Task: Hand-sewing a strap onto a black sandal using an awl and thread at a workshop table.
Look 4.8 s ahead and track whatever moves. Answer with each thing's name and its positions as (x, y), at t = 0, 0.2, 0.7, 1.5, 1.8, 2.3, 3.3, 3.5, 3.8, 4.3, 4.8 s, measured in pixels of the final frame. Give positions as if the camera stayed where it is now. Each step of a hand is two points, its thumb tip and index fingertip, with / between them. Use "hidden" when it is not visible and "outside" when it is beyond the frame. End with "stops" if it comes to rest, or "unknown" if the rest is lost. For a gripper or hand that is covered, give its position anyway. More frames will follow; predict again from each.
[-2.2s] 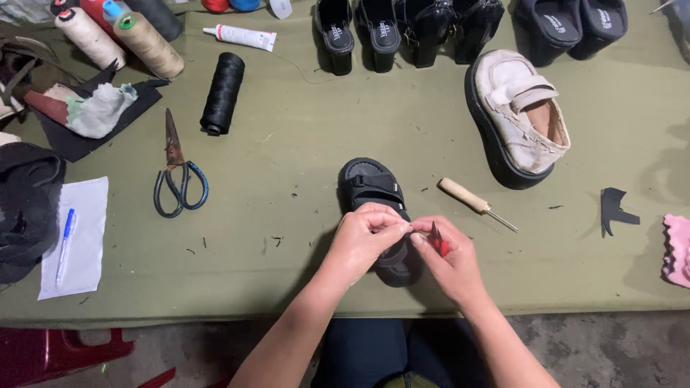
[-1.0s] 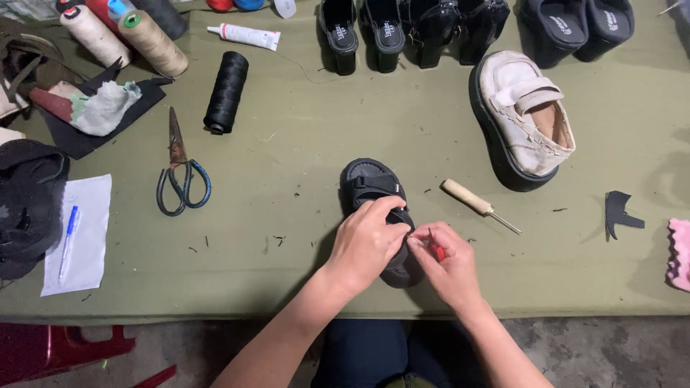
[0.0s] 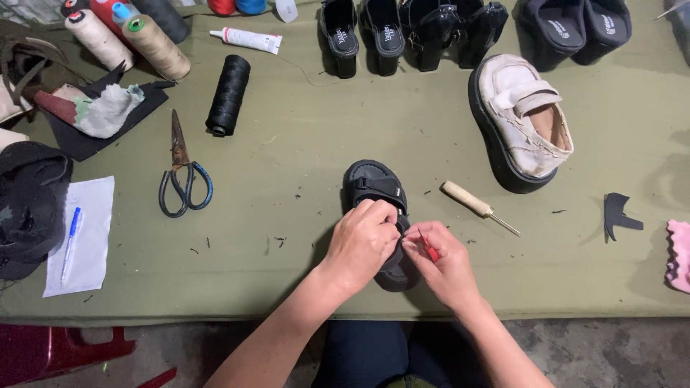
red thread snips: (429, 249) (429, 249) (428, 248) (428, 249) (428, 249) (428, 249) (441, 244) (445, 239) (450, 239) (490, 217) (502, 209)
left hand: (401, 235)/(391, 237) (400, 236)/(392, 235) (396, 242)/(387, 243) (398, 244)/(398, 246) (394, 242)/(395, 245) (380, 237)/(384, 235) (378, 259)/(379, 266) (375, 258)/(378, 262) (377, 251)/(385, 241) (398, 265)/(405, 254) (386, 250)/(394, 253)
right hand: (405, 246)/(407, 245) (404, 247)/(406, 245) (405, 247)/(406, 245) (407, 248)/(407, 245) (406, 247)/(407, 245) (405, 247)/(406, 245) (422, 237)/(423, 237) (426, 233)/(428, 234) (427, 232)/(428, 231) (473, 222)/(488, 199) (497, 217)/(505, 197)

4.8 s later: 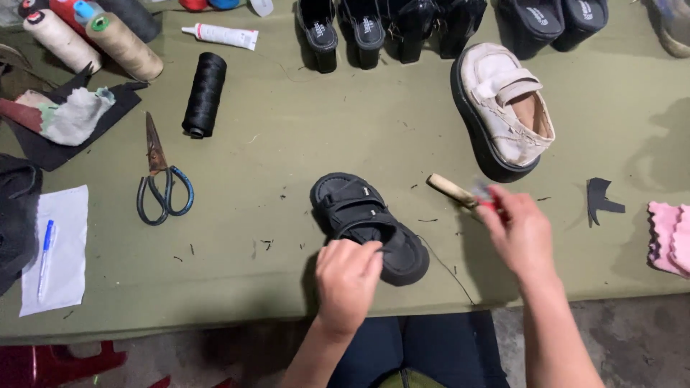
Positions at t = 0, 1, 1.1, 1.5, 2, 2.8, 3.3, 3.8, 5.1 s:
black strapped sandal: (368, 226) (378, 211) (378, 210) (375, 209) (368, 203) (371, 213) (373, 220) (373, 220) (378, 228)
red thread snips: (487, 199) (554, 209) stops
length of black thread: (451, 273) (451, 273) (451, 273) (453, 269) (474, 182) (490, 235) (445, 269) (419, 274) (418, 280)
left hand: (373, 247)/(381, 250) (395, 243)/(399, 243) (398, 249)/(398, 244) (393, 210)/(400, 180) (382, 212)/(400, 194) (385, 210)/(402, 202) (420, 237)/(409, 214) (417, 221)/(406, 212) (408, 234)/(409, 237)
right hand: (483, 208)/(489, 187) (447, 209)/(428, 187) (443, 220)/(413, 198) (423, 210)/(430, 211) (473, 152)/(467, 156) (495, 232)/(490, 236) (453, 279)/(450, 278) (421, 288)/(417, 283) (470, 241)/(474, 231)

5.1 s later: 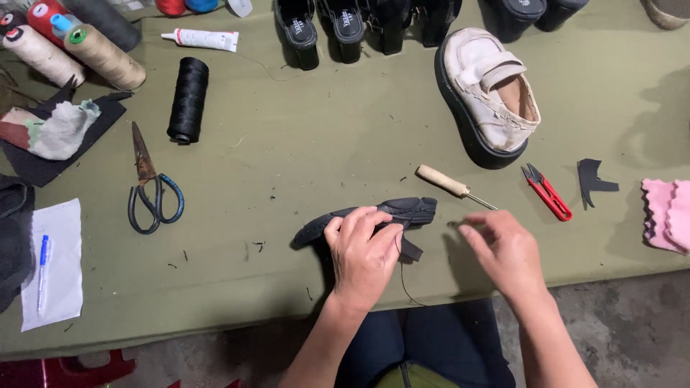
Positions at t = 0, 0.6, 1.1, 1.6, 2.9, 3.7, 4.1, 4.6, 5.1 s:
wooden-handled awl: (456, 188) (443, 175) (514, 214) (489, 247) (450, 260) (447, 251) (448, 249) (447, 242) (441, 198)
length of black thread: (402, 274) (396, 273) (387, 266) (388, 273) (398, 286) (395, 289) (396, 289) (392, 292) (391, 293)
left hand: (396, 227)/(397, 231) (377, 225)/(387, 232) (376, 225)/(380, 219) (380, 229)/(380, 216) (389, 224)/(390, 242) (384, 228)/(386, 248) (382, 234)/(386, 250) (375, 236)/(380, 247) (365, 244)/(377, 254)
right hand: (461, 230)/(465, 220) (448, 188)/(450, 171) (527, 219)/(534, 205) (526, 268)/(506, 253) (456, 272)/(443, 249) (457, 265)/(446, 241) (455, 262)/(445, 238) (454, 254)/(445, 230) (433, 218)/(444, 201)

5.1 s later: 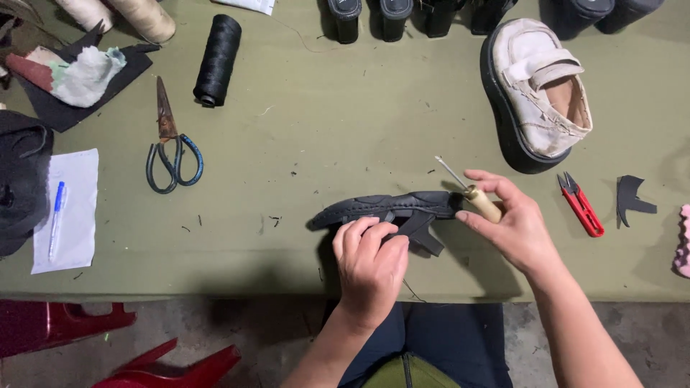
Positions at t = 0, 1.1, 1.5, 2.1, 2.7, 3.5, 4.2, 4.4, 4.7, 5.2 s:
wooden-handled awl: (473, 195) (471, 207) (476, 232) (465, 261) (457, 263) (454, 262) (446, 259) (441, 256) (439, 254) (441, 245)
length of black thread: (409, 286) (399, 282) (400, 284) (402, 286) (402, 286) (402, 281) (402, 276) (402, 275) (402, 273) (403, 268)
left hand: (390, 232)/(401, 245) (385, 244)/(387, 247) (408, 233)/(408, 229) (420, 221)/(420, 205) (419, 206)/(419, 216) (416, 199)/(416, 206) (414, 195)/(416, 204) (412, 194)/(415, 203) (414, 193)/(415, 201) (414, 189)/(414, 195)
right hand: (461, 215)/(474, 199) (458, 224)/(464, 199) (468, 246)/(469, 225) (470, 270)/(460, 242) (462, 273)/(449, 246) (459, 273)/(449, 246) (449, 271)/(446, 242) (442, 268)/(439, 242) (438, 266)/(440, 240) (438, 259)/(446, 231)

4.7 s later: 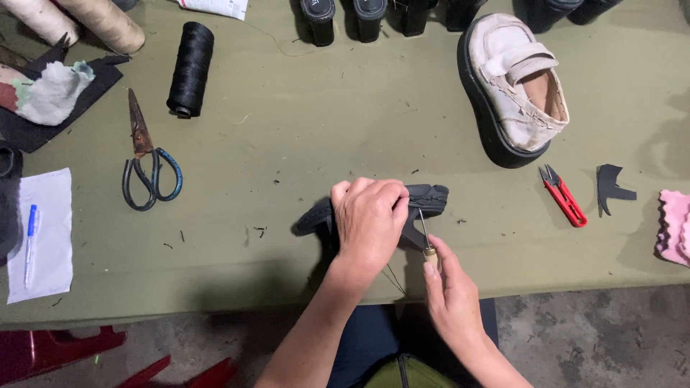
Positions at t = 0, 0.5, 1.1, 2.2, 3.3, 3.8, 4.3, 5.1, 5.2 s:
black strapped sandal: (371, 211) (371, 208) (370, 205) (367, 194) (368, 193) (366, 193) (365, 197) (363, 198) (369, 197)
wooden-handled awl: (429, 254) (431, 246) (426, 243) (422, 225) (423, 222) stops
length of black thread: (394, 277) (394, 271) (392, 267) (392, 245) (394, 235) (398, 238) (391, 253) (375, 283) (375, 283)
left hand: (400, 196)/(402, 204) (399, 191)/(400, 198) (399, 187)/(400, 195) (394, 174)/(393, 184) (395, 174)/(392, 186) (393, 172)/(391, 185) (392, 174)/(392, 184) (405, 236)/(409, 231) (371, 236)/(374, 234)
right hand: (429, 267)/(429, 240) (428, 259)/(435, 231) (426, 255)/(429, 228) (422, 237)/(424, 212) (422, 233)/(424, 208) (424, 227)/(416, 206) (423, 231)/(418, 206) stops

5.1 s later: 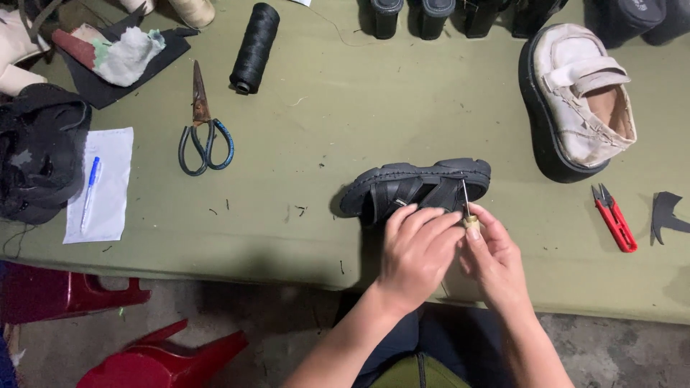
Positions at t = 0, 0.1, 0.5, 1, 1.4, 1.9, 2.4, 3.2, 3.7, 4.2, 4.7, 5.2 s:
wooden-handled awl: (471, 222) (471, 222) (470, 220) (469, 211) (468, 202) (465, 188) (467, 210) (462, 210) (462, 205) (464, 203) (469, 212) (468, 219)
left hand: (452, 233)/(456, 229) (416, 228)/(420, 226) (364, 191)/(357, 186) (348, 185)/(351, 180) (324, 194)/(329, 185) (320, 220)/(327, 205) (387, 179)/(399, 162) (441, 196)/(432, 159) (431, 196)/(435, 156) (430, 184)/(436, 157) (433, 187)/(443, 163) (437, 188)/(448, 174)
right hand: (471, 231)/(467, 206) (470, 231)/(466, 206) (471, 228)/(468, 204) (470, 218)/(466, 196) (471, 208)/(465, 188) (471, 192)/(462, 175) (471, 215)/(464, 194) (462, 217)/(461, 206) (464, 209)/(461, 204) (466, 206)/(460, 203) (462, 224)/(467, 208) (466, 228)/(476, 210)

